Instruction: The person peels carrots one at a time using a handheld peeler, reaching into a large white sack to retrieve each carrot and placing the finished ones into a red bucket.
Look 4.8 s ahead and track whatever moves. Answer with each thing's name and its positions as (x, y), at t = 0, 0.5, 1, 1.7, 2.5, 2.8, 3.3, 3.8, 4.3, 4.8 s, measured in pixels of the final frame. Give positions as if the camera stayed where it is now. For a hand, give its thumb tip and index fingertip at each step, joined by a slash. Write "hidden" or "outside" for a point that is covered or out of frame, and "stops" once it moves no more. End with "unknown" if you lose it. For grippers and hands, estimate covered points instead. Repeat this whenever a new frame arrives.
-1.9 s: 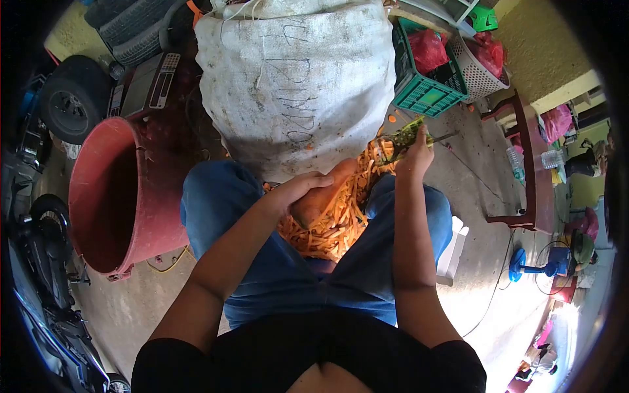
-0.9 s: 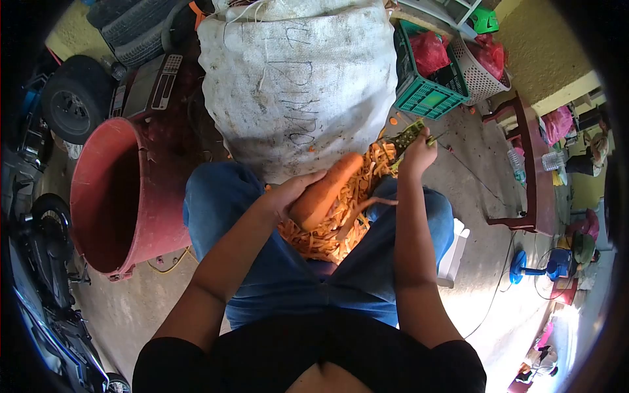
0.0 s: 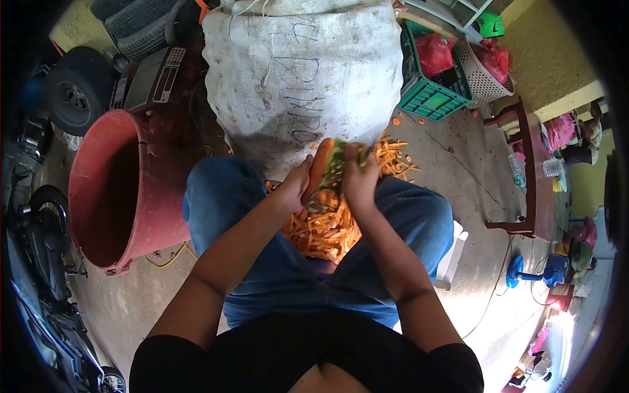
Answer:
large orange carrot: (318, 173) (323, 188) (326, 210) (333, 208) (318, 183) (321, 197) (318, 201) (322, 188) (328, 200) (318, 202)
green handheld peeler: (330, 175) (395, 143) (398, 140) (412, 141) (360, 155) (359, 150) (322, 178) (360, 154) (407, 141) (329, 171)
small knife with green handle: (365, 154) (424, 139) (426, 140) (441, 141) (397, 143) (387, 143) (348, 156) (396, 140) (437, 139) (357, 153)
left hand: (313, 158)/(327, 168) (324, 164)/(336, 180) (332, 179)/(345, 199) (336, 184)/(350, 195) (315, 164)/(330, 177) (318, 169)/(333, 184) (314, 160)/(330, 169) (323, 165)/(336, 181) (326, 171)/(341, 188) (324, 167)/(337, 172)
right hand: (350, 145)/(346, 149) (416, 126)/(408, 133) (421, 129)/(416, 136) (431, 125)/(423, 131) (382, 133)/(376, 140) (378, 130)/(375, 136) (340, 149)/(340, 150) (380, 129)/(374, 134) (428, 125)/(420, 129) (347, 143)/(347, 149)

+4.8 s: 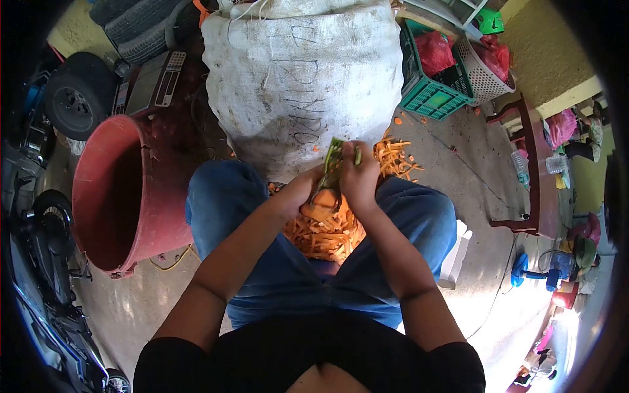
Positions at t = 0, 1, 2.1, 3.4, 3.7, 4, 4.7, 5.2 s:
large orange carrot: (320, 203) (327, 178) (325, 160) (320, 174) (344, 233) (313, 199) (121, 135) hidden
green handheld peeler: (330, 172) (354, 190) (354, 190) (350, 199) (342, 185) (377, 170) (428, 156) (410, 156)
small knife with green handle: (358, 154) (352, 161) (373, 139) (342, 166) (347, 160) (394, 144) (455, 140) (433, 137)
left hand: (325, 168)/(339, 174) (330, 201)/(326, 187) (308, 164)/(301, 147) (319, 193)/(318, 173) (332, 254)/(352, 232) (302, 207)/(308, 190) (121, 153)/(104, 143) (235, 10)/(236, 6)
right hand: (348, 144)/(347, 150) (347, 163)/(353, 162) (352, 151)/(346, 149) (342, 172)/(346, 165) (342, 162)/(348, 162) (381, 144)/(382, 146) (445, 134)/(439, 135) (425, 134)/(422, 134)

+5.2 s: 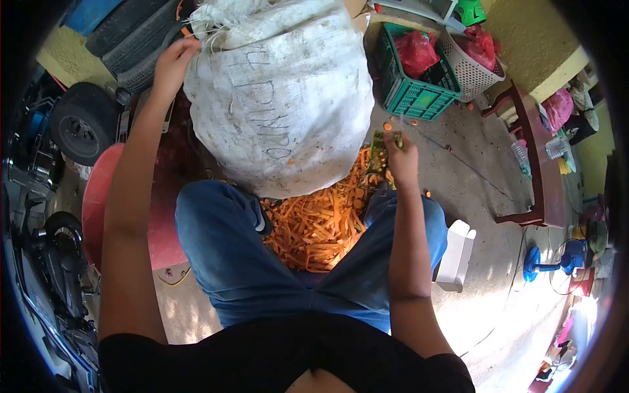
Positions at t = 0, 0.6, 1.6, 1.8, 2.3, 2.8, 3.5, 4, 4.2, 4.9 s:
orange carrot: hidden hidden outside (267, 134) (308, 188) (312, 200) (308, 200) (304, 208) (301, 190) (298, 194)
green handheld peeler: (377, 158) (357, 158) (359, 152) (356, 153) (330, 164) (359, 146) (379, 141) (377, 140) (318, 164) (304, 174)
small knife with green handle: (399, 136) (367, 129) (374, 131) (374, 131) (358, 146) (383, 138) (407, 130) (406, 134) (353, 142) (330, 156)
left hand: (195, 48)/(197, 44) (249, 51)/(241, 52) outside (265, 90)/(283, 98) (301, 174)/(315, 177) (309, 177)/(322, 189) (303, 178)/(321, 193) (306, 184)/(319, 201) (303, 172)/(318, 183) (297, 163)/(313, 172)
right hand: (389, 134)/(388, 134) (362, 133)/(365, 138) (363, 127)/(365, 130) (361, 129)/(359, 134) (344, 139)/(336, 145) (374, 128)/(374, 136) (392, 122)/(388, 131) (394, 123)/(388, 129) (337, 135)/(334, 142) (315, 147)/(319, 149)

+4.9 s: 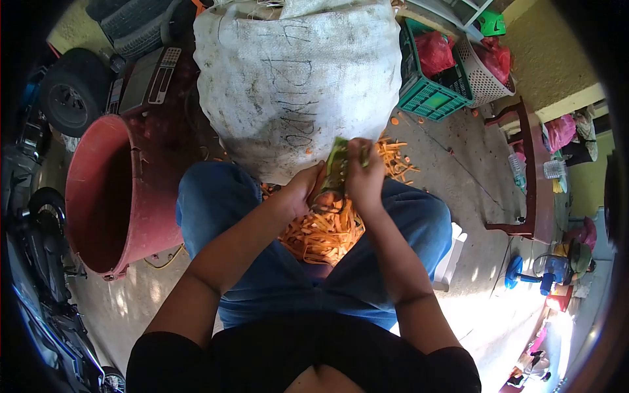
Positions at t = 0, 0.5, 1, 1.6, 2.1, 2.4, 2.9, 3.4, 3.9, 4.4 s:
orange carrot: (322, 191) (328, 197) (332, 191) (328, 191) (334, 196) (324, 200) (325, 203) (325, 186) (333, 194) (340, 216)
green handheld peeler: (334, 171) (355, 159) (383, 144) (361, 159) (392, 145) (333, 173) (329, 177) (355, 161) (390, 146) (412, 140)
small knife with green handle: (365, 155) (396, 142) (421, 136) (401, 141) (428, 136) (362, 156) (357, 158) (397, 142) (426, 143) (446, 134)
left hand: (324, 156)/(340, 169) (333, 171)/(345, 187) (335, 172)/(348, 188) (330, 169)/(344, 183) (335, 175)/(349, 188) (323, 167)/(340, 177) (324, 170)/(340, 181) (328, 162)/(344, 175) (334, 172)/(346, 186) (347, 189)/(356, 207)
right hand: (351, 143)/(352, 146) (376, 133)/(372, 138) (404, 127)/(396, 134) (382, 135)/(379, 136) (414, 127)/(405, 131) (351, 145)/(349, 148) (344, 147)/(347, 149) (379, 134)/(373, 138) (413, 129)/(402, 133) (431, 123)/(423, 127)

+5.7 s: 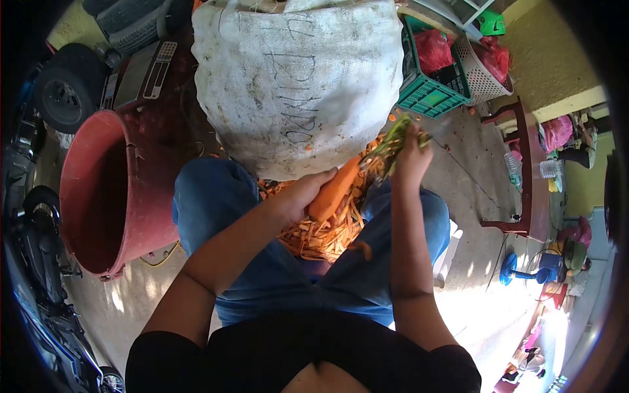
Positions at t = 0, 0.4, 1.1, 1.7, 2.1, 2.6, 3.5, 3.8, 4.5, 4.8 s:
orange carrot: (334, 190) (331, 195) (341, 204) (325, 178) (328, 191) (336, 183) (329, 163) (342, 200) (333, 160) (327, 156)
green handheld peeler: (389, 143) (364, 148) (406, 141) (351, 163) (337, 165) (400, 142) (348, 187) (342, 167) (344, 187) (347, 186)
small knife with green handle: (427, 138) (399, 135) (437, 138) (386, 135) (367, 147) (433, 135) (348, 152) (349, 149) (352, 141) (351, 149)
left hand: (337, 173)/(349, 193) (331, 170)/(344, 188) (346, 176)/(356, 200) (326, 156)/(340, 166) (325, 159)/(342, 166) (342, 170)/(347, 172) (336, 174)/(326, 165) (353, 220)/(358, 199) (330, 175)/(330, 153) (324, 172)/(321, 153)
right hand: (418, 127)/(406, 130) (390, 127)/(386, 131) (426, 128)/(418, 130) (368, 134)/(364, 139) (355, 138)/(354, 142) (423, 125)/(416, 129) (345, 157)/(350, 157) (341, 157)/(348, 160) (341, 153)/(339, 147) (346, 155)/(349, 151)

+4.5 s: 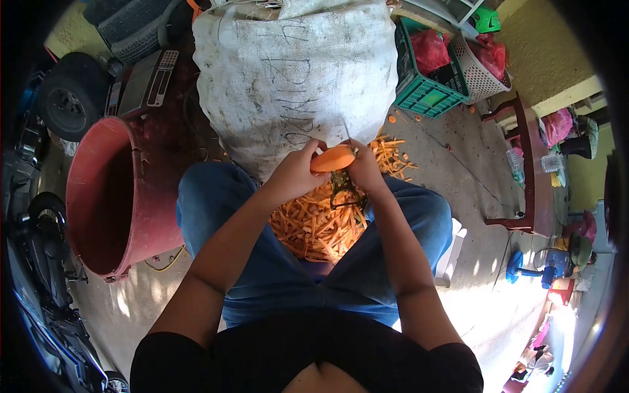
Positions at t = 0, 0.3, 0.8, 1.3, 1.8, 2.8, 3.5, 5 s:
orange carrot: (331, 159) (325, 155) (323, 153) (327, 161) (324, 155) (349, 197) hidden hidden
green handheld peeler: (343, 186) (346, 185) (342, 186) (348, 192) (361, 166) (451, 156) (441, 152) (431, 142)
small knife with green handle: (350, 140) (349, 148) (344, 149) (348, 153) (378, 131) (481, 160) (472, 152) (462, 132)
left hand: (329, 173)/(328, 152) (323, 171)/(320, 153) (321, 170)/(320, 148) (328, 182)/(329, 166) (328, 173)/(325, 152) (339, 208)/(329, 199) (169, 102)/(164, 86) (292, 7)/outside
right hand: (339, 152)/(337, 147) (344, 154)/(347, 150) (341, 157)/(344, 154) (342, 157)/(344, 154) (364, 138)/(359, 143) (470, 147)/(462, 144) (460, 139)/(451, 134) (448, 124)/(441, 124)

